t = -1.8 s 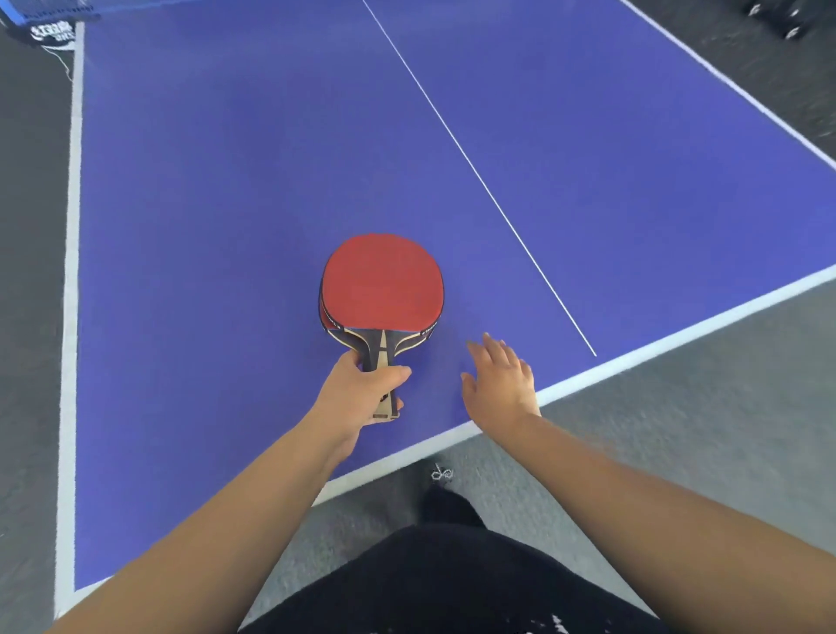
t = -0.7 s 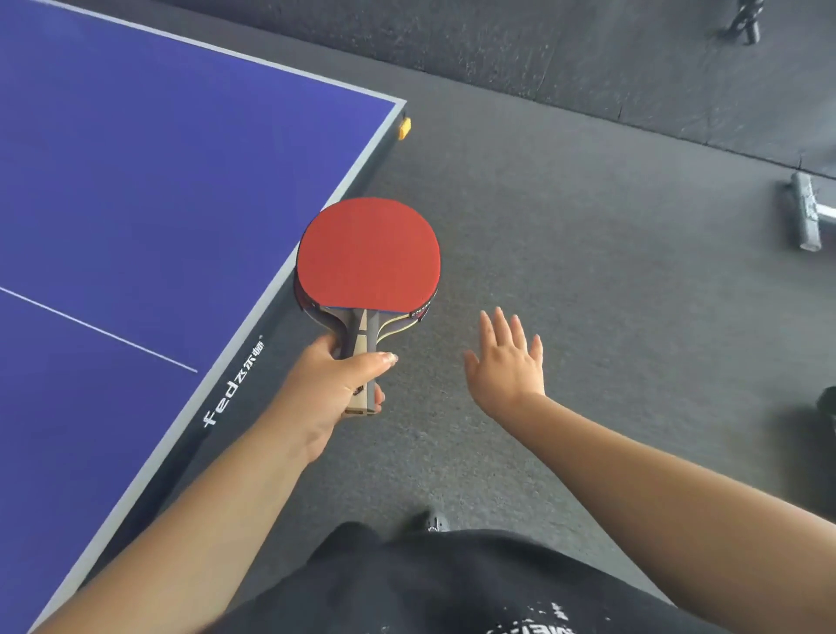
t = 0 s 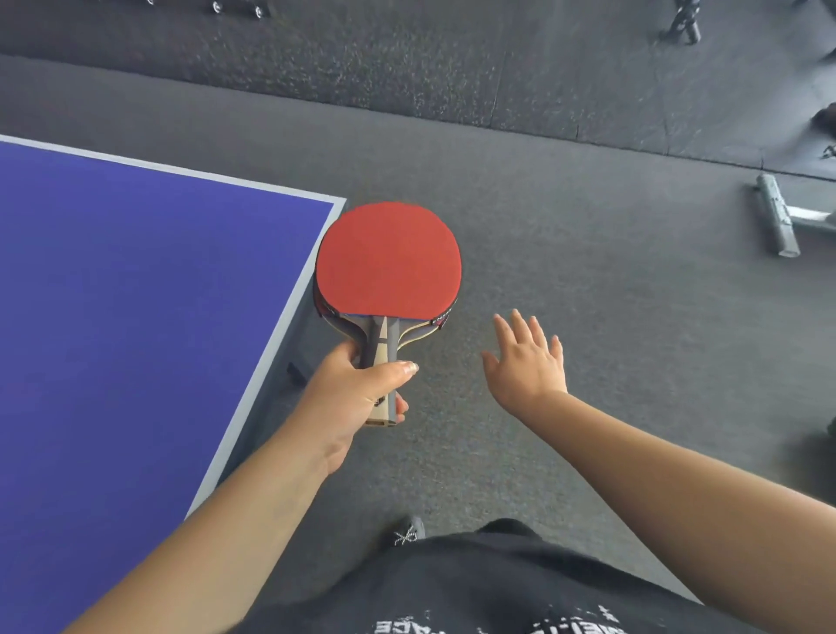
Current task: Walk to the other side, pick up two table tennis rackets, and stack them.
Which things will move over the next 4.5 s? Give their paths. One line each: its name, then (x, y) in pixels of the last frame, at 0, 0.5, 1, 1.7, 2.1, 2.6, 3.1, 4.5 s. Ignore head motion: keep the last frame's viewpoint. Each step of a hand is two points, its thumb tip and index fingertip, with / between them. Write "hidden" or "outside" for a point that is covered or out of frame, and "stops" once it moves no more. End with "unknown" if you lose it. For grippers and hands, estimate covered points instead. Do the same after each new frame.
stacked pair of red table tennis rackets: (387, 288) (439, 131) (354, 36) outside outside outside outside outside
left hand: (411, 363)/(400, 349) (458, 195)/(446, 197) (388, 93)/(372, 107) (308, 25)/(298, 37) (243, 24)/(234, 47) outside/(106, 13) outside outside
right hand: (486, 347)/(501, 313) (489, 217)/(491, 192) (417, 139)/(413, 121) (335, 65)/(329, 60) (264, 60)/(254, 56) (150, 23)/(142, 18) (53, 7)/(45, 3) outside

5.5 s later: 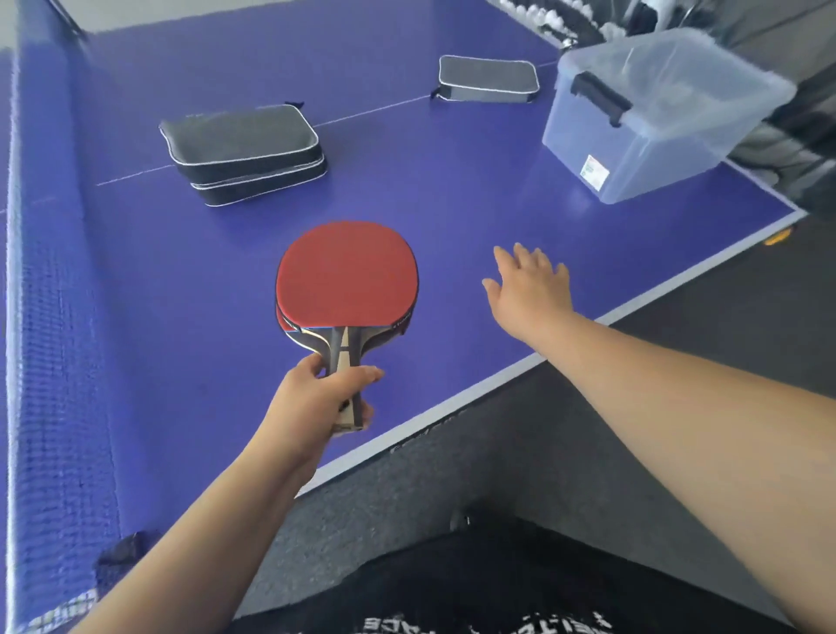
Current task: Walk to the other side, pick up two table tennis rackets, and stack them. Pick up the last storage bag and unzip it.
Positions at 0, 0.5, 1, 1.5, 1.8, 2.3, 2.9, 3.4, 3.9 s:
stacked pair of red table tennis rackets: (346, 301) (266, 264) (230, 260) (223, 266) stops
left hand: (377, 370)/(359, 368) (312, 297)/(296, 315) (263, 277)/(256, 299) (254, 276)/(246, 294) (255, 291)/(249, 301) (262, 309)/(230, 296) (273, 280)/(245, 262) (409, 259)/(391, 239) (542, 246)/(523, 225)
right hand: (490, 278)/(504, 248) (393, 229)/(399, 201) (261, 217)/(275, 183) (257, 248)/(252, 240) (263, 252)/(255, 240) (259, 258)/(258, 235) (329, 246)/(331, 228) (483, 247)/(487, 226) (609, 239)/(607, 217)

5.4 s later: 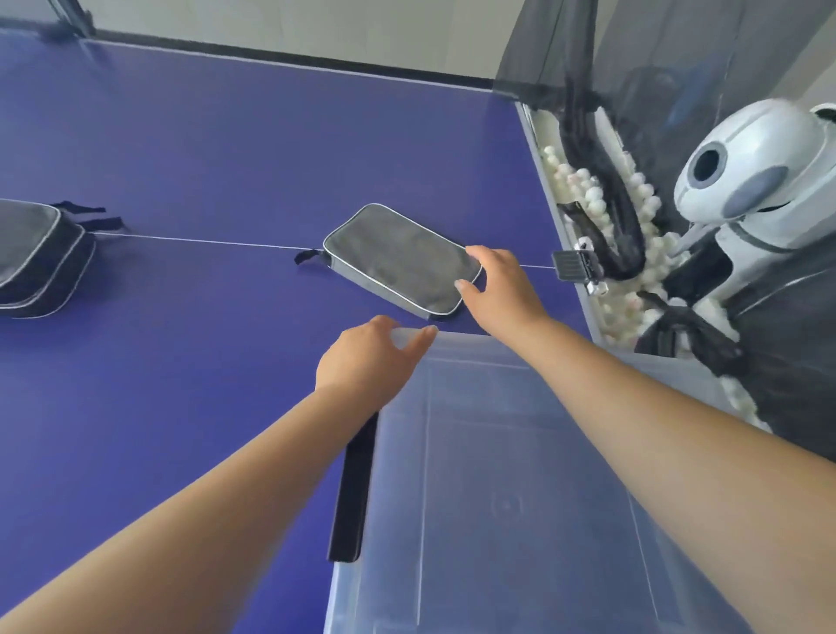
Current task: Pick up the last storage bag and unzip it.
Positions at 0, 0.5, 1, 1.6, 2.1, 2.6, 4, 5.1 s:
gray zippered racket bag with white piping: (400, 260) (404, 261) (399, 267) (399, 252) (335, 210) (65, 373) outside outside
left hand: (430, 325)/(396, 333) (430, 329)/(389, 354) (431, 329)/(393, 353) (431, 329)/(388, 357) (201, 305)/(172, 282) outside outside outside
right hand: (459, 279)/(468, 246) (416, 286)/(437, 245) (422, 296)/(447, 243) (443, 243)/(457, 239) (412, 240)/(424, 241) (124, 439)/(160, 421) outside outside

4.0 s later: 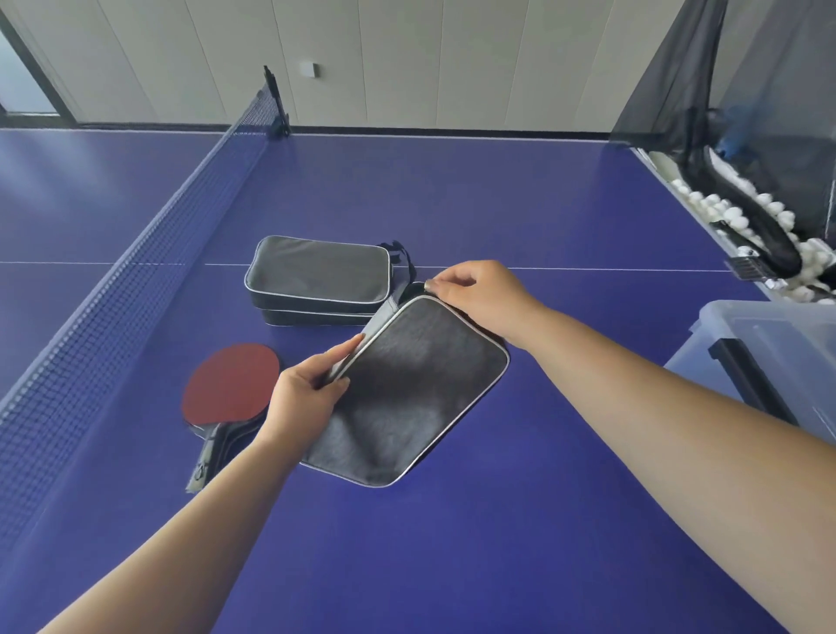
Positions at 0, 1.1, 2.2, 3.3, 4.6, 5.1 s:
gray zippered racket bag with white piping: (402, 390) (342, 362) (350, 335) (354, 319) (340, 298) (398, 342)
left hand: (345, 383)/(364, 341) (293, 344)/(295, 311) (294, 348)/(288, 317) (335, 352)/(305, 315) (342, 326)/(301, 308) (367, 363)/(351, 321)
right hand: (426, 281)/(429, 288) (462, 297)/(460, 303) (462, 353)/(465, 359) (482, 338)/(482, 344) (404, 374)/(405, 381) (485, 342)/(503, 331)

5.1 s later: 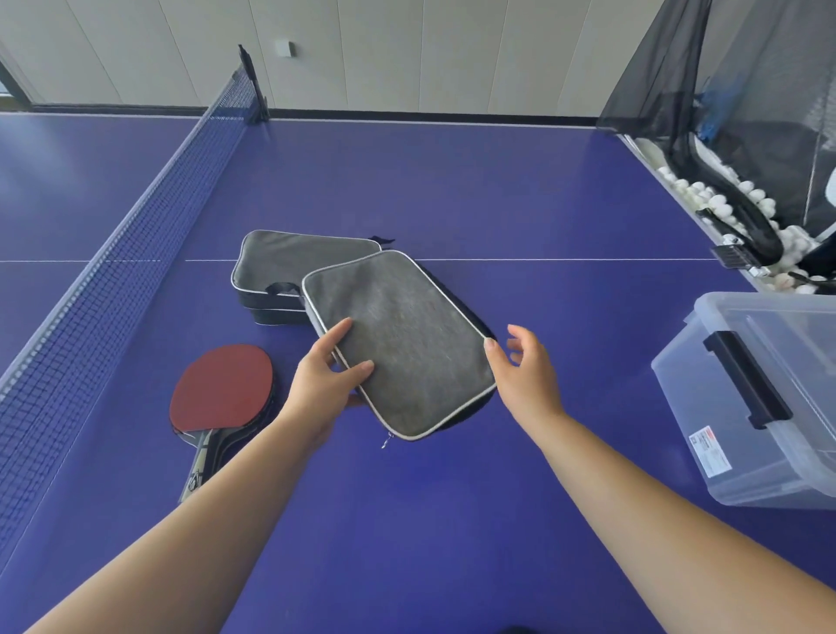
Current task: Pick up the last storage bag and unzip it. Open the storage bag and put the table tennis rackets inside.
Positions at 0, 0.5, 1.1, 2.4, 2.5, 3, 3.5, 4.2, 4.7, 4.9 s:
gray zippered racket bag with white piping: (402, 344) (449, 390) (458, 419) (395, 433) stops
left hand: (369, 365)/(350, 321) (406, 421)/(391, 366) (427, 433)/(405, 400) (304, 487)/(282, 435) (297, 487)/(278, 434) (313, 477)/(298, 427) (349, 470)/(331, 426) (225, 466)/(197, 457) (210, 471)/(201, 477) (209, 472)/(204, 480)
right hand: (490, 340)/(505, 328) (504, 416)/(514, 383) (514, 404)/(513, 404) (485, 436)/(487, 415) (487, 436)/(487, 412) (472, 453)/(482, 418) (437, 470)/(449, 419) (380, 479)/(387, 427) (380, 477)/(385, 429) (382, 464)/(390, 420)

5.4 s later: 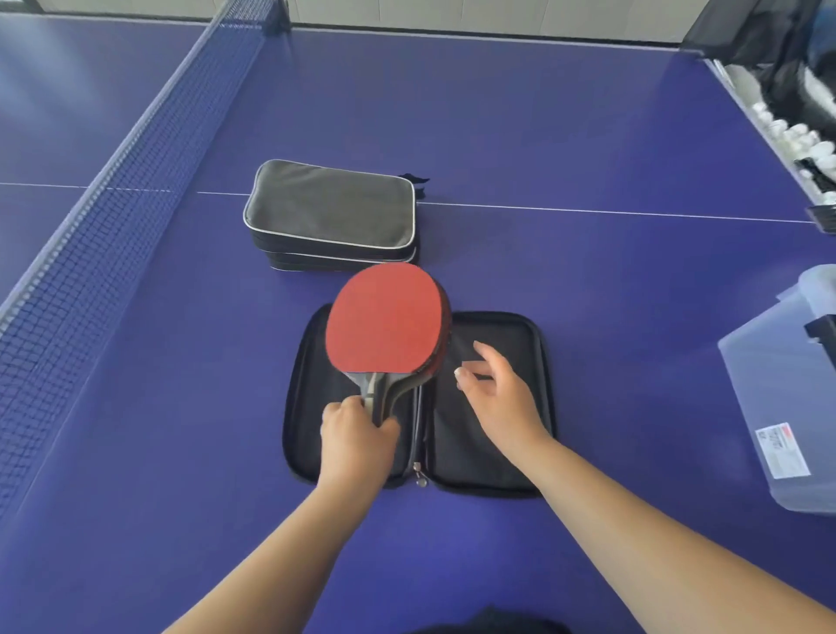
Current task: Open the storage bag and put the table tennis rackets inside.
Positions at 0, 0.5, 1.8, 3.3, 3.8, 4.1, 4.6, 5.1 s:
stacked pair of red table tennis rackets: (384, 344) (475, 385) (484, 384) (487, 379) (488, 380) (488, 380) hidden hidden
gray zippered racket bag with white piping: (421, 400) (421, 400) (421, 400) (421, 400) (416, 396) (426, 391) (488, 381) (483, 399)
left hand: (381, 419)/(369, 431) (476, 452)/(461, 451) (497, 490)/(482, 436) (513, 471)/(472, 433) (302, 438)/(264, 425) (304, 424)/(321, 412) (499, 436)/(480, 393) (447, 396)/(446, 357)
right hand: (460, 369)/(472, 341) (538, 394)/(533, 383) (542, 451)/(541, 397) (525, 468)/(527, 424) (534, 451)/(531, 417) (511, 425)/(509, 392) (526, 370)/(526, 360) (537, 392)/(544, 375)

